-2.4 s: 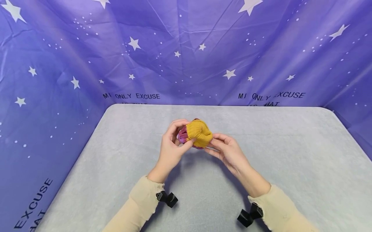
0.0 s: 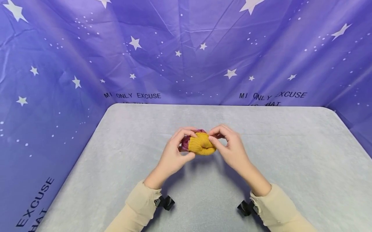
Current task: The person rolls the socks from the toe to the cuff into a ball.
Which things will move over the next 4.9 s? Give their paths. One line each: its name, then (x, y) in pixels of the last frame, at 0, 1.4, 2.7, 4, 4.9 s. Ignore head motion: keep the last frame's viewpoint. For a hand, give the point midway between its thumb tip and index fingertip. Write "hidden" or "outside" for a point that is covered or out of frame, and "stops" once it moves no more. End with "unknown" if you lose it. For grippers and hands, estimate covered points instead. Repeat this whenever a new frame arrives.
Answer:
rolled purple and yellow socks: (199, 142) (197, 144) (195, 144) (190, 142) (190, 137)
left hand: (198, 147) (192, 148) (191, 143) (187, 139) (188, 140)
right hand: (212, 136) (214, 146) (212, 139) stops

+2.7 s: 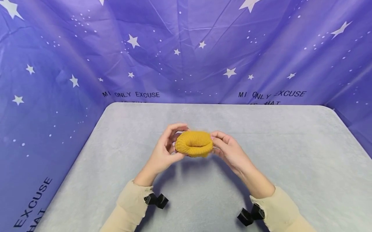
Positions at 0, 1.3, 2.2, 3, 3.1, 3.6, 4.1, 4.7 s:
rolled purple and yellow socks: (194, 144) (189, 141) (189, 136) (195, 129) (195, 129) (189, 125) (191, 128) (191, 133)
left hand: (190, 143) (186, 139) (187, 139) (191, 135) (191, 134) (186, 128) (191, 130) (191, 134)
right hand: (211, 138) (208, 142) (209, 140) (211, 134) (211, 134) (203, 140) (202, 142) (206, 138)

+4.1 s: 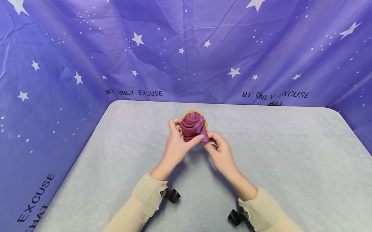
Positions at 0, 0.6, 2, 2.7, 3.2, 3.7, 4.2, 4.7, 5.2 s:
rolled purple and yellow socks: (194, 127) (195, 132) (198, 140) (200, 134) (216, 132) (221, 132) (213, 135) (206, 135) (199, 134)
left hand: (194, 130) (194, 133) (200, 139) (200, 132) (208, 132) (209, 142) (210, 134) (204, 132) (198, 130)
right hand: (205, 141) (210, 138) (215, 137) (212, 133) (223, 129) (225, 128) (218, 130) (219, 133) (213, 141)

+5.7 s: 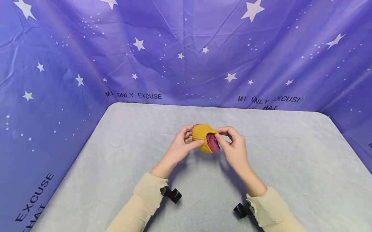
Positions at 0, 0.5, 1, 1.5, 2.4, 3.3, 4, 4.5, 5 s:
rolled purple and yellow socks: (205, 138) (203, 132) (199, 134) (201, 136) (202, 138) (202, 139) (215, 137) (214, 139) (209, 142)
left hand: (202, 134) (201, 128) (200, 131) (200, 133) (202, 134) (200, 135) (207, 144) (202, 140) (198, 134)
right hand: (219, 133) (216, 137) (215, 141) (216, 141) (216, 138) (210, 139) (220, 132) (219, 133) (214, 137)

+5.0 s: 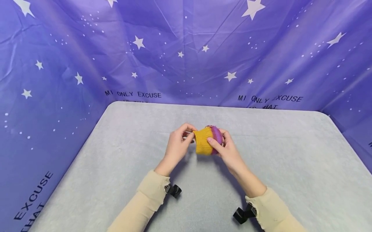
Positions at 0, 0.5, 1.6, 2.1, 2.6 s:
left hand: (198, 133) (208, 138) (211, 135) stops

